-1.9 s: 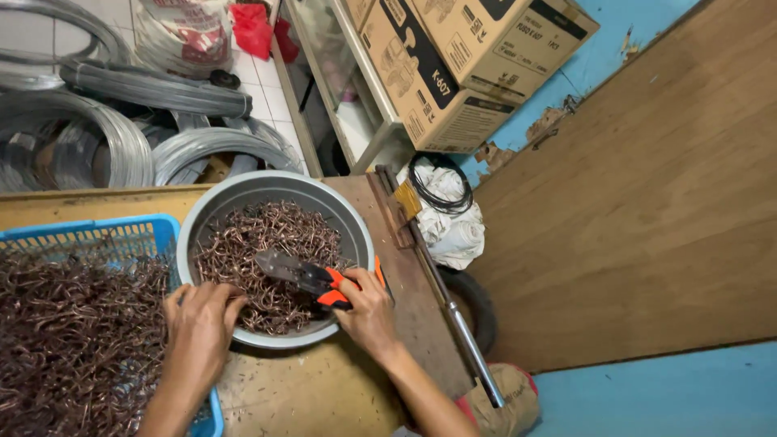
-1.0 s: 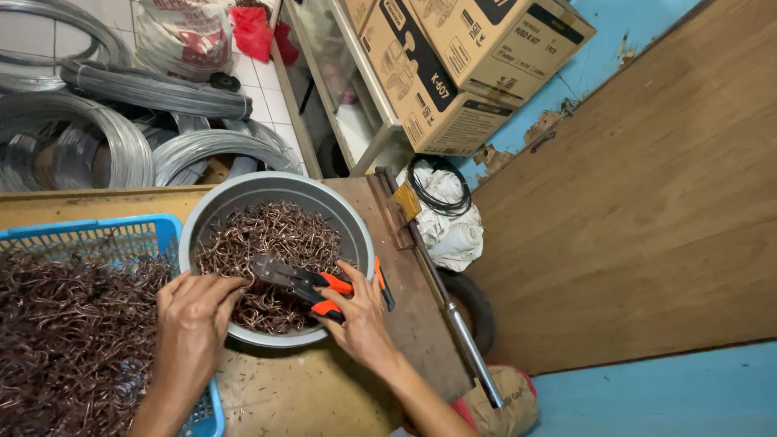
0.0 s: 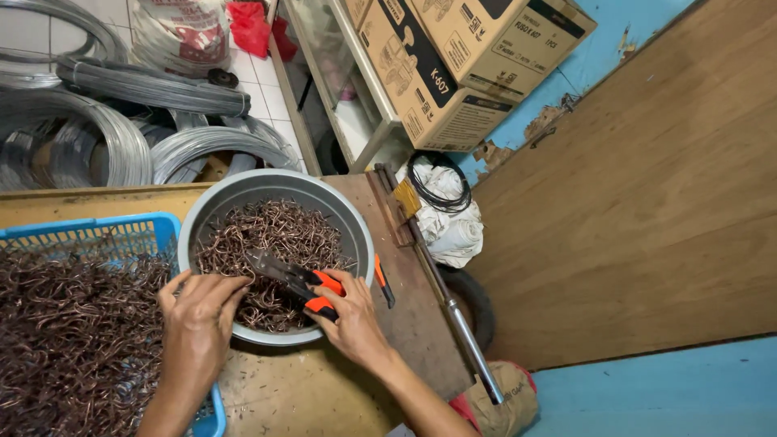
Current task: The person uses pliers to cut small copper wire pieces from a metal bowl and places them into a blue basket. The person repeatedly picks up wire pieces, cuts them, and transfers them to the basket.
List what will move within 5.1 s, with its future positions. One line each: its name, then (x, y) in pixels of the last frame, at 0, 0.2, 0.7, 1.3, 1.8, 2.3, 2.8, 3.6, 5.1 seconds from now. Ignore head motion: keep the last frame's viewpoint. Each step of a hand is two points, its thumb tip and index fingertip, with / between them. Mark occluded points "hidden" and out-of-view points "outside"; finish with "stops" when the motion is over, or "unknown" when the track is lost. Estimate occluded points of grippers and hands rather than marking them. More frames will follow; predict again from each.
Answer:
orange-handled cutting pliers: (297, 279) (300, 279) (310, 273) (316, 269) (320, 259) (314, 265) (316, 266) (314, 260) (320, 268)
small copper wire piece: (251, 279) (253, 278) (266, 273) (264, 270) hidden hidden hidden hidden hidden
left hand: (244, 298)/(244, 280) (242, 300)/(245, 281) (252, 302)/(262, 276) (255, 293)/(260, 274) (253, 290)/(247, 272) (250, 293)/(243, 274) (248, 294)/(243, 281) (151, 332)/(149, 316) (213, 282)/(207, 277)
right hand: (308, 315)/(310, 287) (314, 316)/(316, 290) (339, 308)/(342, 264) (335, 286)/(349, 279) (343, 287)/(354, 271) (347, 289)/(352, 275) (342, 285)/(350, 276) (344, 290)/(352, 276) (354, 292)/(351, 280)

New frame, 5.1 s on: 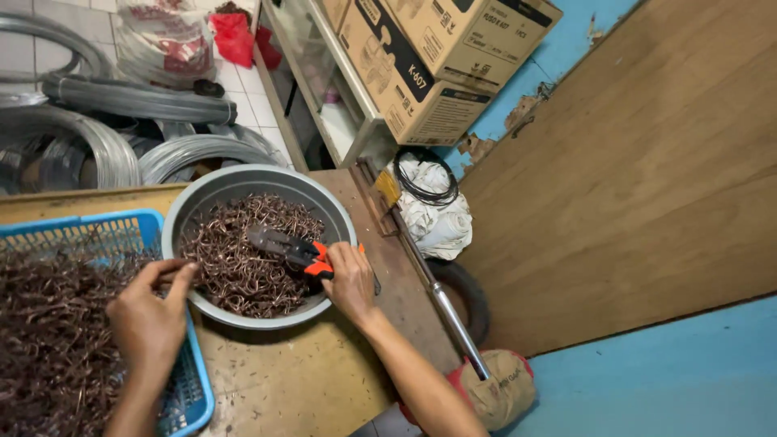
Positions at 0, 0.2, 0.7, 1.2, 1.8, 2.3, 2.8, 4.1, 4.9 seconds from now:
small copper wire piece: (197, 263) (224, 254) (244, 245) (244, 246) (243, 246) (244, 255) (244, 249) hidden hidden
left hand: (192, 267)/(187, 263) (217, 260)/(214, 253) (240, 249)/(242, 245) (238, 254)/(245, 247) (240, 254)/(246, 245) (242, 265)/(256, 276) (238, 254)/(253, 265) (241, 307)/(239, 283) (249, 314)/(273, 304)
right hand: (335, 277)/(330, 263) (328, 271)/(323, 258) (329, 278)/(314, 251) (329, 283)/(311, 254) (338, 278)/(328, 240) (329, 253)/(331, 238) (330, 254)/(330, 250) (333, 273)/(339, 261) (328, 277)/(336, 258)

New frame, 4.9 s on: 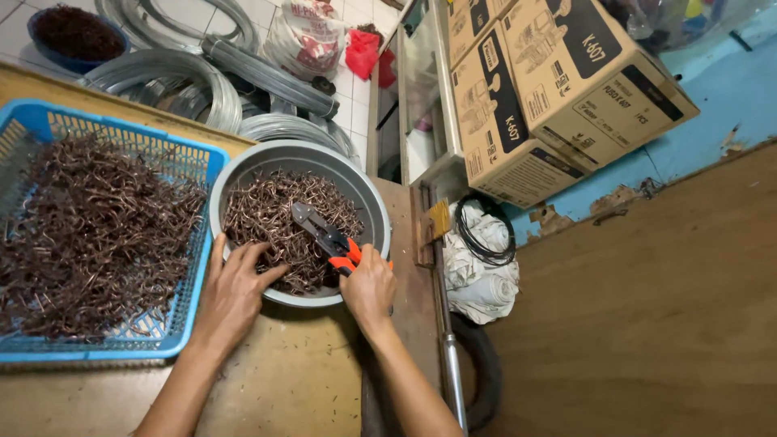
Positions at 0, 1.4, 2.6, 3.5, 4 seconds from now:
orange-handled cutting pliers: (331, 240) (332, 240) (336, 238) (311, 256) (309, 258)
small copper wire piece: hidden hidden hidden (229, 221) (286, 210)
left hand: (256, 272)/(283, 274) (166, 272)/(168, 274) (177, 253)/(160, 251) (231, 226)/(223, 220) (281, 216)/(277, 218)
right hand: (346, 275)/(361, 259) (345, 278)/(360, 264) (349, 277)/(361, 264) (298, 284)/(308, 266) (297, 285)/(300, 271)

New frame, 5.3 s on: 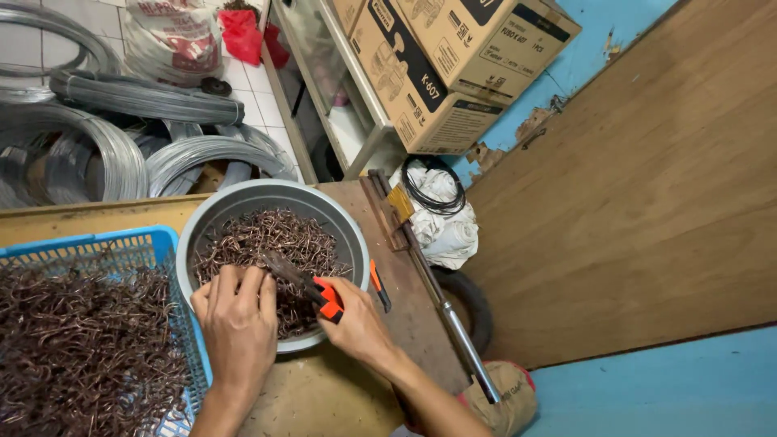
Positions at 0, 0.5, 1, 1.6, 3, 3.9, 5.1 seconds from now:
orange-handled cutting pliers: (308, 286) (293, 276) (293, 269) (326, 263) (308, 282) stops
small copper wire piece: (267, 268) (256, 251) (253, 247) hidden hidden hidden hidden
left hand: (271, 279)/(267, 286) (257, 266)/(253, 267) (257, 258)/(254, 257) (269, 283)/(253, 277) (220, 343)/(205, 316) (143, 349)/(121, 344) (154, 333)/(141, 334)
right hand: (321, 315)/(316, 281) (306, 299)/(313, 298) (306, 295)/(305, 289) (343, 285)/(346, 277) (343, 299)/(346, 290) (339, 302)/(341, 287) (332, 299)/(339, 286)

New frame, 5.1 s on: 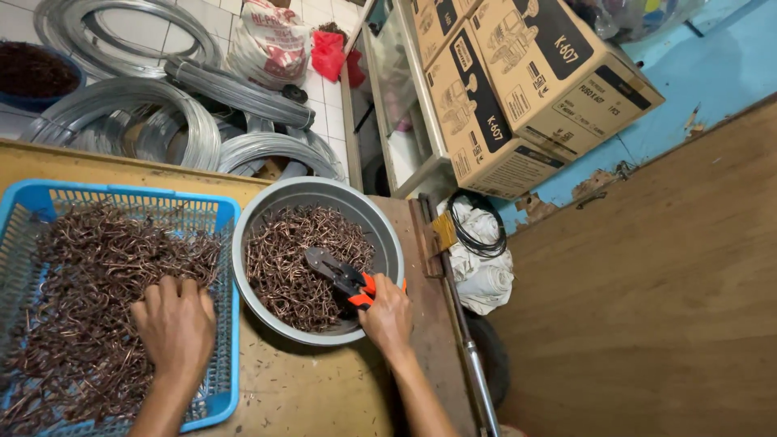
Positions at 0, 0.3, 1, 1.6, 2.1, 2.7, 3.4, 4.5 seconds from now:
left hand: (202, 292)/(191, 290) (193, 286)/(185, 288) (214, 279)/(197, 271) (223, 279)/(214, 286) (217, 277)/(201, 279) (213, 288)/(207, 275) (209, 270)/(214, 281) (229, 254)/(232, 244)

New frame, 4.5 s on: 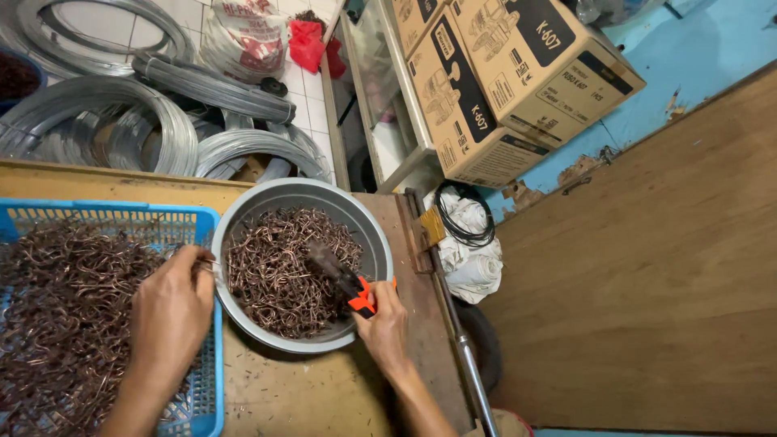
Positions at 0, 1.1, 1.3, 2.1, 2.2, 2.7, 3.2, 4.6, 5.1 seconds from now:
orange-handled cutting pliers: (345, 280) (339, 285) stops
small copper wire piece: (210, 265) (257, 282) (259, 274) (288, 279) (289, 279) (292, 278) (295, 282) stops
left hand: (204, 271)/(206, 260) (260, 291)/(256, 282) (257, 279)/(250, 268) (285, 285)/(289, 283) (284, 287)/(289, 282) (283, 287)/(287, 283) (288, 289)/(297, 282) (295, 293)/(300, 288) (293, 292)/(298, 291)
right hand: (358, 310)/(368, 304) (346, 317)/(350, 303) (345, 322)/(351, 302) (348, 327)/(346, 303) (350, 327)/(348, 303) (364, 324)/(352, 299) (364, 328)/(352, 302) (364, 328)/(352, 295) (359, 327)/(351, 307)

